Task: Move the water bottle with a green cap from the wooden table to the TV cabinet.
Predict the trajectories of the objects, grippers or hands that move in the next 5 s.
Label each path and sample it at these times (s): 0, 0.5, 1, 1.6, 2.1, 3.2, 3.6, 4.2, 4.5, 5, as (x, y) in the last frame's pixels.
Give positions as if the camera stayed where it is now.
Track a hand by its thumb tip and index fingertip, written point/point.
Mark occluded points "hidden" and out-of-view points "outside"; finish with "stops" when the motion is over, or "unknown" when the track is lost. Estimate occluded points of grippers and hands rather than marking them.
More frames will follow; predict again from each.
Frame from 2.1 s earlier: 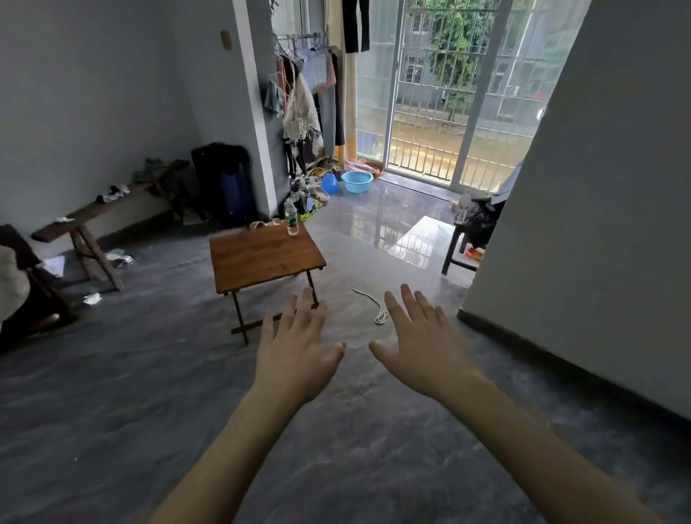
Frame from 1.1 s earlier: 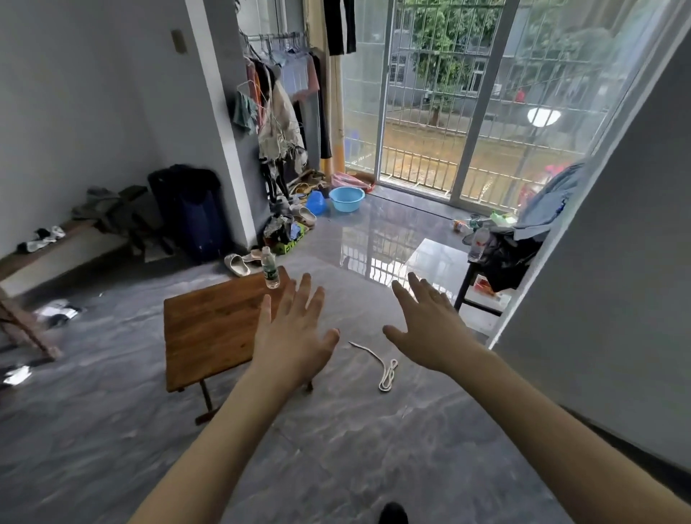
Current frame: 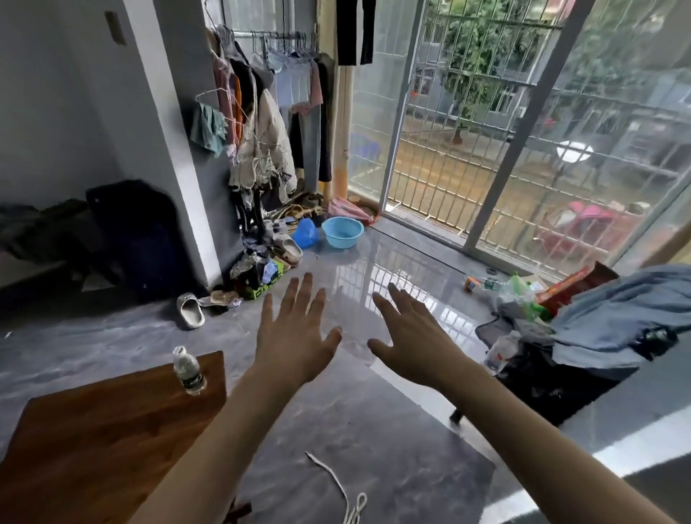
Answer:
clear water bottle with green label: (189, 372) (189, 372) (189, 372) (189, 372) (189, 372) (189, 371) (192, 367) (184, 327) (148, 292) (107, 172)
left hand: (340, 320)/(322, 280) (344, 252)/(331, 227) (318, 217)/(297, 202) (204, 268)/(165, 272) (183, 300)/(144, 315) (198, 356)/(173, 366) (200, 350)/(175, 362) (191, 309)/(166, 321) (162, 276)/(130, 281) (117, 162)/(89, 150)
right hand: (366, 337)/(375, 287) (367, 257)/(373, 226) (336, 210)/(329, 193) (212, 256)/(184, 245) (176, 286)/(149, 281) (206, 367)/(193, 375) (199, 356)/(198, 361) (187, 336)/(196, 353) (160, 302)/(169, 324) (135, 185)/(140, 219)

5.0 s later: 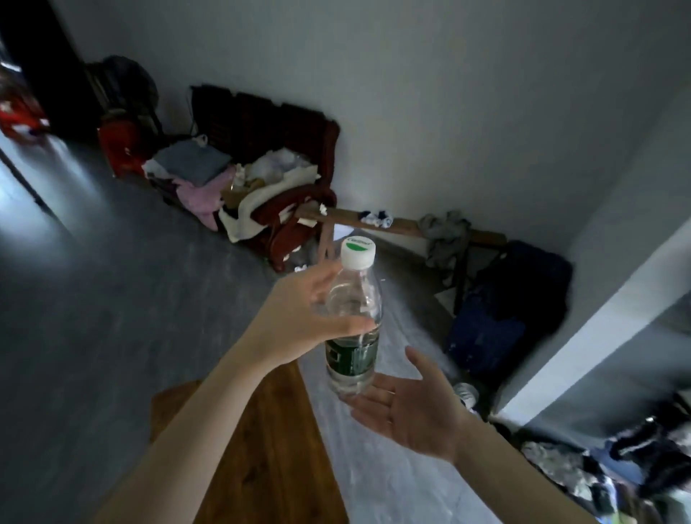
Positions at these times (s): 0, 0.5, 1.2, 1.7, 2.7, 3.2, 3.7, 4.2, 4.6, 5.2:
clear water bottle with green label: (353, 321) (590, 297) hidden hidden hidden hidden hidden hidden hidden hidden
left hand: (366, 325)/(363, 282) (639, 314)/(652, 240) unknown
right hand: (406, 345)/(361, 382) (602, 386)/(520, 388) unknown

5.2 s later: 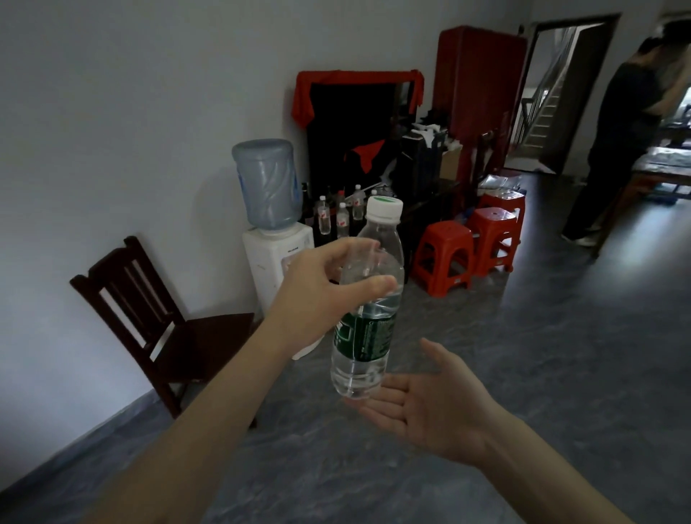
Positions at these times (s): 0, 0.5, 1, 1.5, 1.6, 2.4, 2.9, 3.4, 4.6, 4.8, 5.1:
clear water bottle with green label: (368, 301) (432, 233) (407, 178) (418, 160) (426, 157) (428, 147) (393, 131) (372, 138) (346, 171) (348, 184) (349, 196)
left hand: (391, 283)/(379, 249) (450, 218)/(438, 198) (419, 162)/(414, 153) (427, 146)/(424, 142) (435, 143)/(432, 139) (434, 140)/(427, 135) (397, 125)/(391, 121) (374, 135)/(369, 129) (349, 168)/(341, 168) (351, 182)/(345, 182) (352, 195)/(346, 195)
right hand: (413, 335)/(357, 385) (461, 266)/(417, 300) (428, 206)/(398, 232) (436, 187)/(409, 208) (442, 183)/(416, 203) (441, 169)/(424, 184) (405, 154)/(393, 169) (383, 157)/(374, 170) (354, 192)/(351, 203) (356, 203)/(353, 212) (358, 212)/(353, 222)

